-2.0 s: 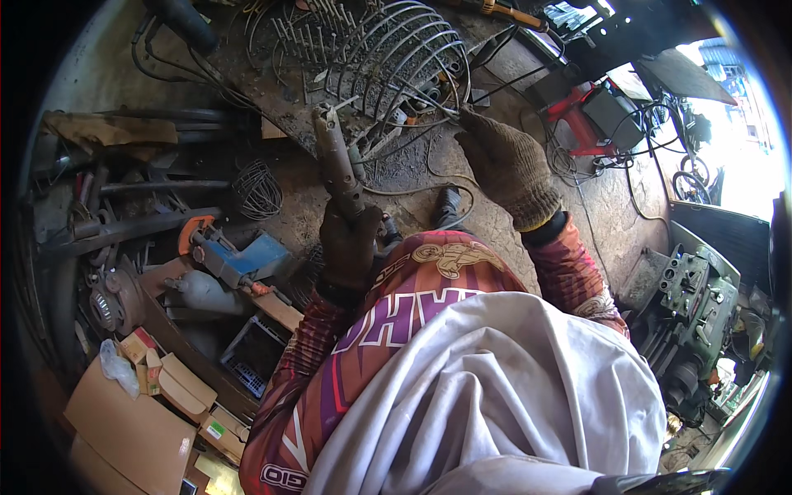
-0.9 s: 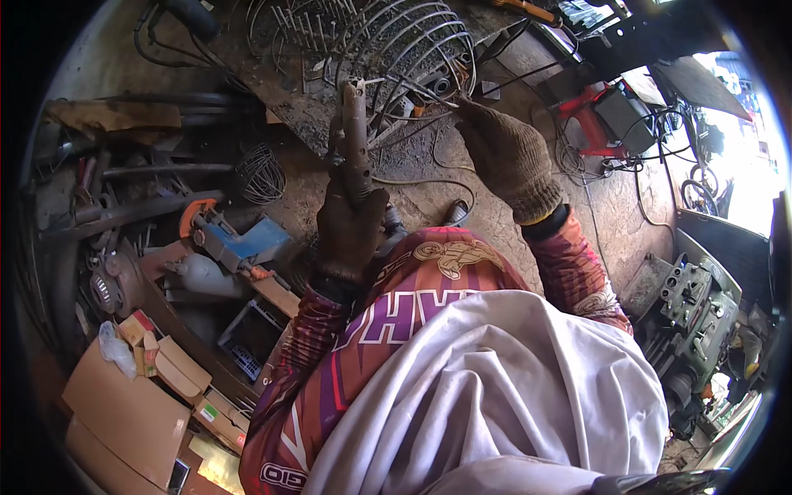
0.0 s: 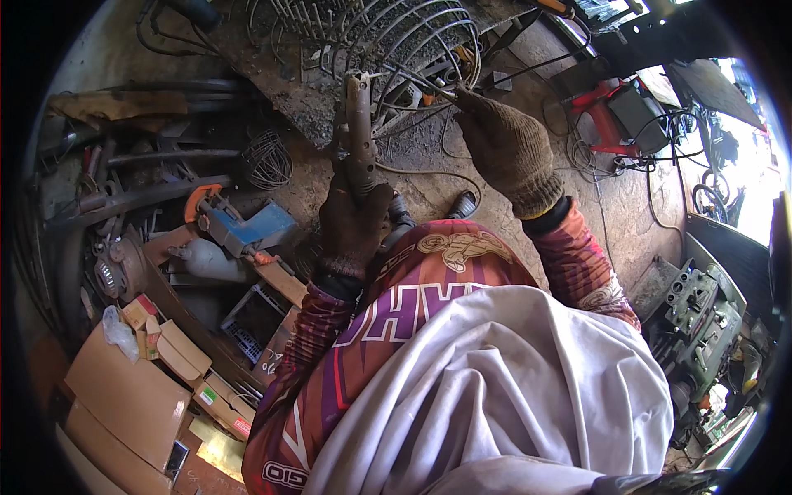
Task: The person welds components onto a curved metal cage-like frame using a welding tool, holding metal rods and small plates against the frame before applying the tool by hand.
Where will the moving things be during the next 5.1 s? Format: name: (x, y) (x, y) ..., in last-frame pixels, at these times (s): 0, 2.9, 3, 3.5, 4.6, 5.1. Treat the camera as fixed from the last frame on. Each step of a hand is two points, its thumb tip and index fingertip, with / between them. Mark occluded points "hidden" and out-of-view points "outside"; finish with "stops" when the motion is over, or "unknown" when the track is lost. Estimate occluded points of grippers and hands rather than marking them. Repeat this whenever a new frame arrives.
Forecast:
welding electrode holder: (359, 132) (343, 124) (348, 126) (360, 129) (345, 128) (363, 129)
short welding electrode stub: (372, 75) (358, 68) (363, 70) (372, 73) (360, 71) (375, 75)

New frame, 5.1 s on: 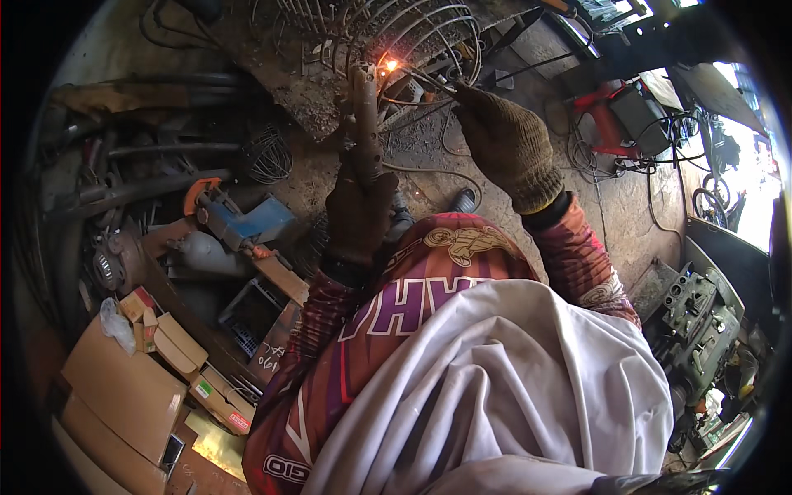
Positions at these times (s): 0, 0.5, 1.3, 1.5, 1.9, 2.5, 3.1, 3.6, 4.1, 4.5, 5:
welding electrode holder: (364, 123) (371, 129) (344, 116) (357, 122) (362, 122) (368, 120) (377, 117) (375, 120) (336, 122) (328, 128) (324, 132)
short metal rod: (431, 80) (432, 80) (434, 80) (434, 79) (434, 80) (433, 81) (431, 78) (442, 88) (434, 81) (430, 79) (418, 98)
short welding electrode stub: (377, 69) (376, 68) (373, 66) (373, 66) (375, 66) hidden hidden hidden hidden (329, 72) (324, 77)
left hand: (389, 178)/(368, 154) (390, 172)/(368, 152) (385, 174)/(361, 154) (387, 176)/(365, 155) (388, 177)/(360, 148) (393, 175)/(373, 148) (398, 168)/(380, 145) (393, 167)/(389, 153) (376, 169)/(358, 150) (366, 174)/(351, 159) (361, 180)/(348, 166)
right hand: (463, 113)/(458, 90) (475, 128)/(480, 101) (461, 115)/(455, 91) (463, 113)/(459, 91) (463, 112)/(462, 90) (465, 112)/(462, 89) (465, 112)/(462, 90) (468, 116)/(464, 95) (462, 113)/(459, 88) (465, 112)/(464, 87) (460, 139)/(456, 114)

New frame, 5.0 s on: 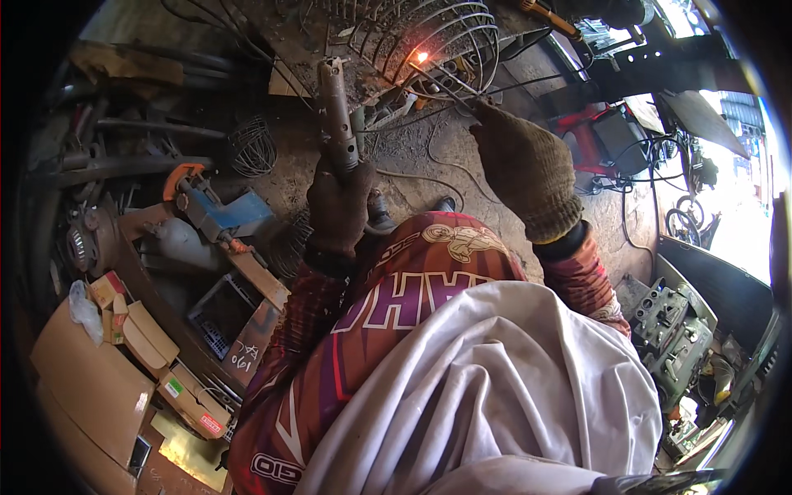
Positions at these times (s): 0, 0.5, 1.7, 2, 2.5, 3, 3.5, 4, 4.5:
welding electrode holder: (335, 115) (332, 114) (281, 119) (322, 101) (461, 65) (647, 60) (630, 61) (650, 66) (625, 84)
short metal rod: (443, 89) (434, 88) (541, 66) hidden hidden hidden hidden hidden hidden
short welding electrode stub: (344, 61) (340, 60) (270, 59) (302, 35) outside (661, 35) (643, 40) hidden hidden
left hand: (368, 166)/(353, 152) (366, 165)/(347, 146) (342, 170)/(322, 147) (390, 162)/(376, 147) (518, 136)/(495, 118) (647, 108)/(641, 81) (632, 110)/(624, 85) (623, 125)/(623, 90) (601, 144)/(602, 124)
right hand: (479, 132)/(476, 109) (465, 133)/(457, 105) (551, 103)/(552, 93) (509, 34)/(508, 20) (565, 87)/(559, 58) (646, 120)/(624, 82) (642, 99)/(613, 54) (658, 97)/(643, 66) (606, 103)/(640, 103)

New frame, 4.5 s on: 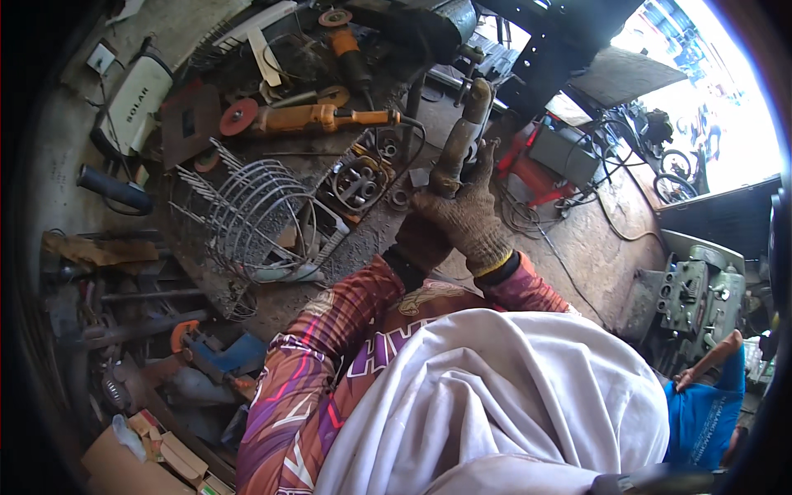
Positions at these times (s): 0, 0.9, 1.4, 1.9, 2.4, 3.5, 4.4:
welding electrode holder: (460, 139) (493, 128) (490, 185) (498, 189) (494, 181) (496, 225) (492, 214)
long thin welding electrode: hidden hidden hidden (293, 127) (244, 113) (334, 285) (456, 205)
left hand: (470, 220)/(468, 193) (404, 136)/(397, 123) (269, 112)/(259, 119) (268, 110)/(256, 118) (243, 120)/(231, 125) (219, 239)/(238, 241) (449, 219)/(444, 200)
right hand: (411, 202)/(488, 146) (486, 153)/(496, 139) (487, 208)/(495, 194) (494, 211)/(504, 197) (490, 203)/(508, 187) (486, 257)/(512, 228) (497, 289)/(484, 211)

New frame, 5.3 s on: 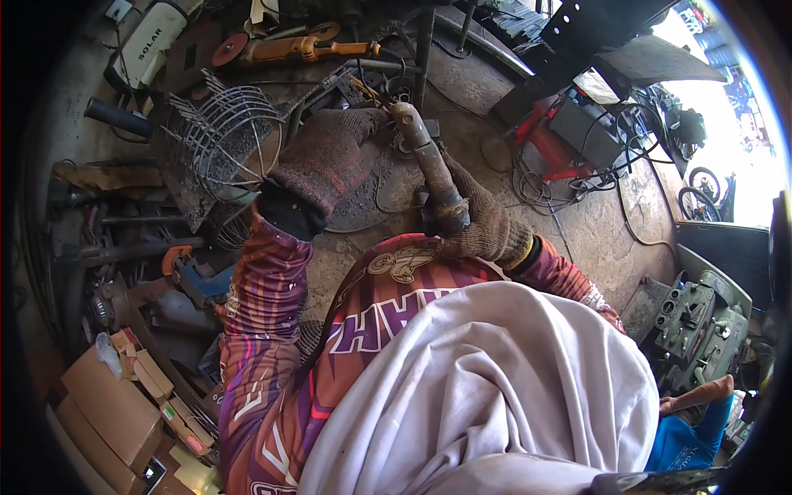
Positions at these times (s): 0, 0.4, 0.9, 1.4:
welding electrode holder: (429, 163) (420, 169) (413, 170) (414, 179)
long thin welding electrode: (386, 111) (379, 113) (373, 116) (413, 142)
left hand: (385, 134)/(388, 118) (380, 140)/(384, 132) (374, 140)/(375, 129) (358, 150)/(367, 122)

